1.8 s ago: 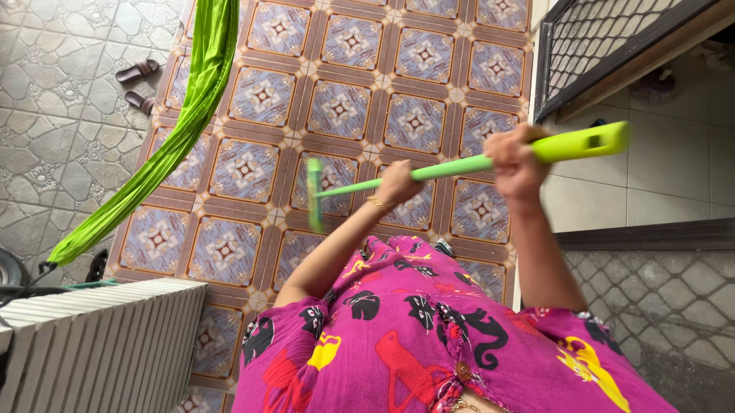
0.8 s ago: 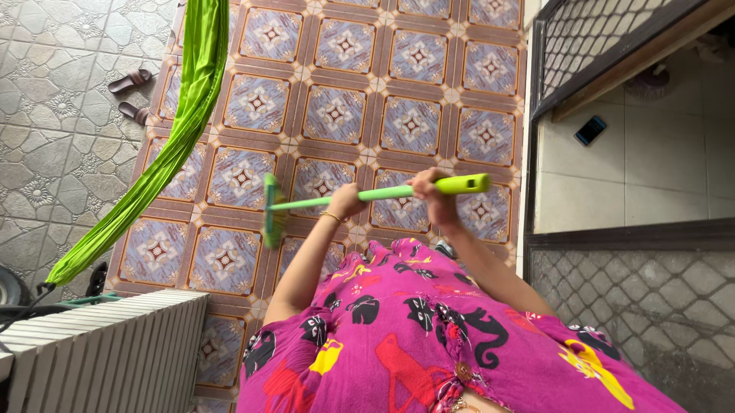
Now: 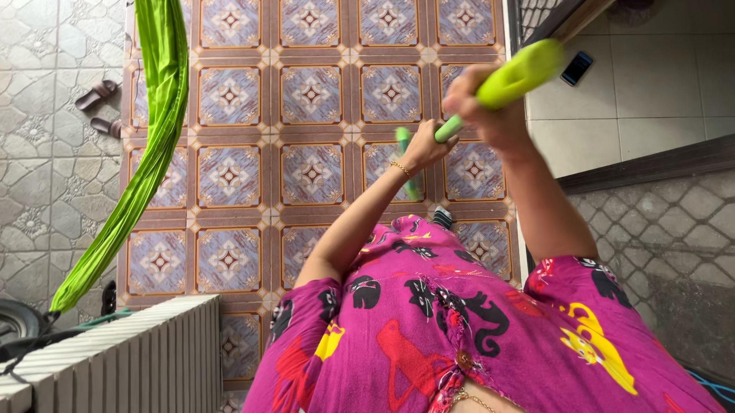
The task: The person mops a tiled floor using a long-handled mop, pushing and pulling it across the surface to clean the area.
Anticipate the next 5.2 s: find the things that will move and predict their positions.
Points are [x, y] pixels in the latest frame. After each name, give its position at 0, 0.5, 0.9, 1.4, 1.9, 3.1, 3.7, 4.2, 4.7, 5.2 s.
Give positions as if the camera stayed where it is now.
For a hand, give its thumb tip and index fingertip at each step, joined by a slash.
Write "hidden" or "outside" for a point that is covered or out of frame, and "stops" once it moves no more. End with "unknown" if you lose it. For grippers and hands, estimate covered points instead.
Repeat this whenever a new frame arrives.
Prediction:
green long-handled mop: [440, 137] [411, 160] [350, 174] [430, 140] [430, 154] [426, 134] [398, 161] [392, 172] [491, 178] [451, 199]
left hand: [456, 139]/[447, 138] [423, 166]/[413, 167] [359, 178]/[352, 179] [443, 145]/[436, 146] [443, 156]/[434, 157] [444, 137]/[435, 132] [409, 169]/[400, 165] [399, 178]/[391, 177] [508, 178]/[503, 171] [453, 205]/[445, 203]
right hand: [451, 102]/[465, 110] [469, 137]/[481, 145] [406, 158]/[409, 165] [497, 108]/[511, 126] [463, 135]/[477, 142] [417, 112]/[439, 118] [458, 134]/[470, 146] [466, 163]/[470, 175] [477, 168]/[494, 173] [521, 192]/[534, 201]

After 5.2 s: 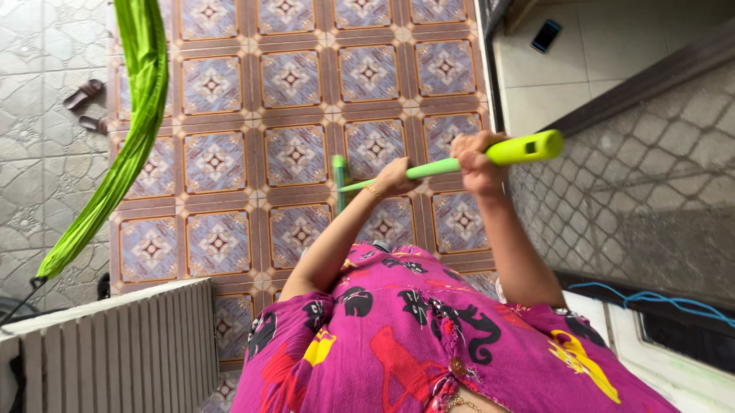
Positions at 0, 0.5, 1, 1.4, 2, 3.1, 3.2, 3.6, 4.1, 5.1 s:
green long-handled mop: [410, 173] [331, 161] [356, 135] [378, 130] [285, 166] [345, 152] [321, 158] [299, 154] [370, 128] [311, 152]
left hand: [420, 182]/[412, 181] [342, 169]/[336, 171] [373, 147]/[369, 146] [403, 139]/[404, 131] [298, 175]/[293, 175] [362, 167]/[354, 164] [335, 172]/[328, 169] [314, 167]/[304, 163] [400, 135]/[398, 127] [325, 165]/[316, 163]
right hand: [463, 157]/[478, 165] [372, 144]/[380, 154] [422, 94]/[430, 107] [358, 108]/[372, 112] [331, 151]/[336, 161] [388, 114]/[403, 127] [372, 129]/[379, 137] [349, 132]/[355, 145] [339, 96]/[354, 106] [364, 131]/[369, 143]

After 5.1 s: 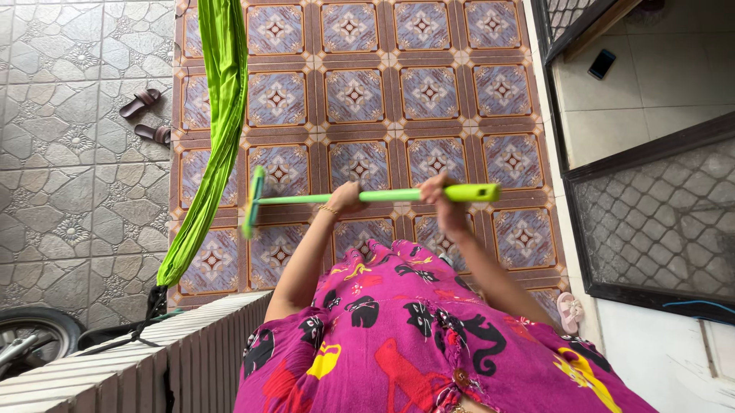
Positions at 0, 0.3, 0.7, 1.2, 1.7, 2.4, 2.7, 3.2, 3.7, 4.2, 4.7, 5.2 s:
green long-handled mop: [363, 196] [423, 180] [444, 201] [376, 205] [394, 189] [438, 187] [376, 198] [407, 163] [436, 120] [394, 146] [460, 135] [471, 138]
left hand: [370, 204]/[361, 200] [434, 187]/[430, 183] [458, 203]/[453, 191] [386, 211]/[376, 208] [404, 196]/[393, 192] [449, 197]/[441, 193] [386, 208]/[373, 203] [418, 169]/[409, 167] [448, 110]/[453, 100] [398, 159]/[388, 156] [463, 148]/[456, 145] [477, 149]/[469, 137]
right hand: [429, 185]/[433, 197] [493, 154]/[504, 172] [444, 192]/[460, 201] [436, 196]/[444, 203] [483, 173]/[482, 191] [491, 178]/[504, 190] [446, 190]/[446, 200] [478, 154]/[491, 169] [421, 129]/[436, 128] [460, 133]/[469, 141] [569, 111]/[577, 129] [499, 135]/[514, 146]

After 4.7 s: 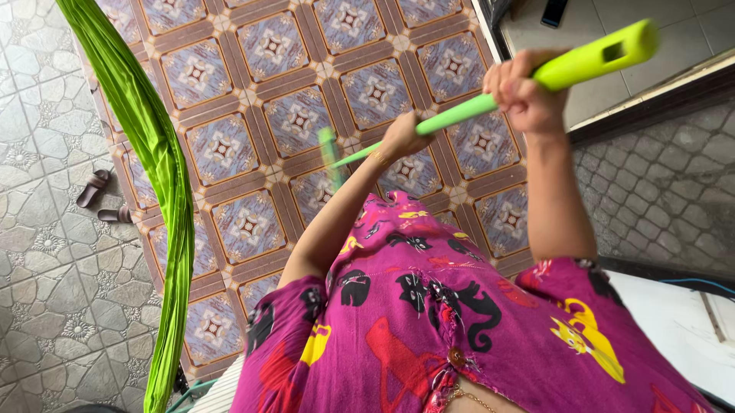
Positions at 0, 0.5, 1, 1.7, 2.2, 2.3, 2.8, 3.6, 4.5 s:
green long-handled mop: [420, 128] [432, 128] [365, 170] [442, 132] [422, 148] [410, 155] [360, 171] [421, 147] [340, 164]
left hand: [430, 137]/[424, 136] [445, 133]/[434, 123] [372, 177]/[364, 172] [462, 135]/[462, 115] [433, 158]/[424, 152] [420, 163]/[412, 157] [366, 179]/[359, 174] [438, 152]/[433, 142] [351, 167]/[342, 164]
right hand: [511, 82]/[525, 97] [450, 126]/[468, 132] [421, 145]/[433, 153] [424, 115]/[440, 117] [464, 124]/[481, 131] [465, 129]/[479, 136] [424, 147]/[430, 157] [421, 143]/[439, 148] [399, 140]/[404, 150]

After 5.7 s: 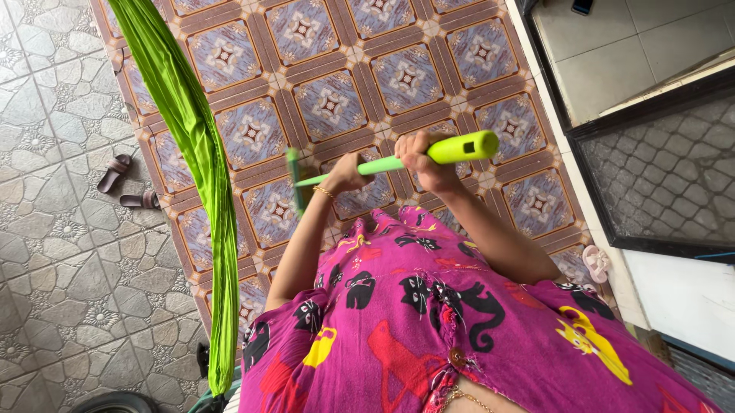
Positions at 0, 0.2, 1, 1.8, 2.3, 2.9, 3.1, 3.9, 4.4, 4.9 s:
green long-handled mop: [362, 170] [331, 180] [443, 135] [338, 175] [424, 136] [425, 145] [379, 164] [435, 115] [408, 137] [350, 183]
left hand: [370, 178]/[364, 178] [344, 183]/[334, 183] [465, 131]/[464, 105] [349, 182]/[338, 180] [435, 145]/[430, 142] [433, 155]/[427, 152] [386, 171]/[379, 171] [454, 120]/[451, 109] [422, 144]/[409, 136] [363, 186]/[355, 182]
right hand: [406, 160]/[422, 163] [381, 165]/[385, 173] [437, 129]/[451, 135] [394, 163]/[401, 169] [468, 118]/[487, 131] [484, 124]/[498, 132] [438, 143]/[447, 149] [424, 98]/[441, 107] [429, 114]/[448, 117] [390, 151]/[403, 156]

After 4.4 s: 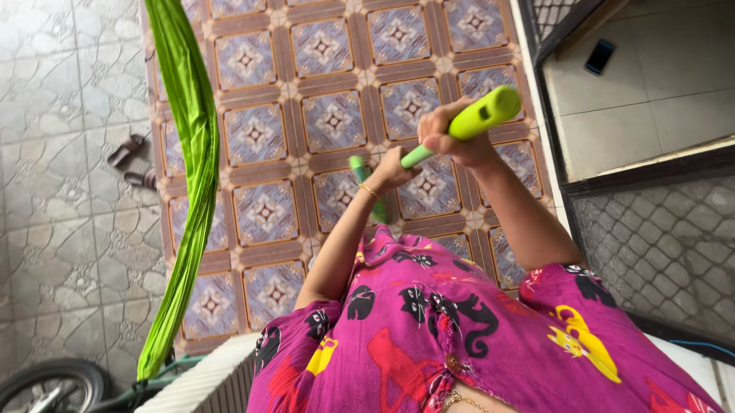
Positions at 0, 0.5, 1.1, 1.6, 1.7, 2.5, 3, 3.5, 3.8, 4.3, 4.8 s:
green long-handled mop: [407, 162] [344, 196] [399, 154] [391, 179] [381, 181] [357, 183] [401, 181] [357, 202] [332, 210] [403, 163] [391, 177]
left hand: [419, 171]/[408, 161] [356, 202]/[349, 196] [417, 158]/[408, 151] [407, 183]/[400, 180] [397, 185]/[390, 179] [376, 184]/[368, 180] [419, 172]/[406, 141] [371, 206]/[362, 201] [345, 212]/[335, 209] [422, 166]/[415, 159] [409, 181]/[400, 173]
right hand: [426, 144]/[444, 149] [386, 172]/[398, 179] [390, 139]/[414, 144] [404, 158]/[420, 164] [408, 149]/[425, 154] [396, 152]/[410, 164] [379, 178]/[396, 175] [396, 168]/[411, 172] [379, 180]/[385, 186] [390, 146]/[412, 148] [404, 163]/[423, 162]

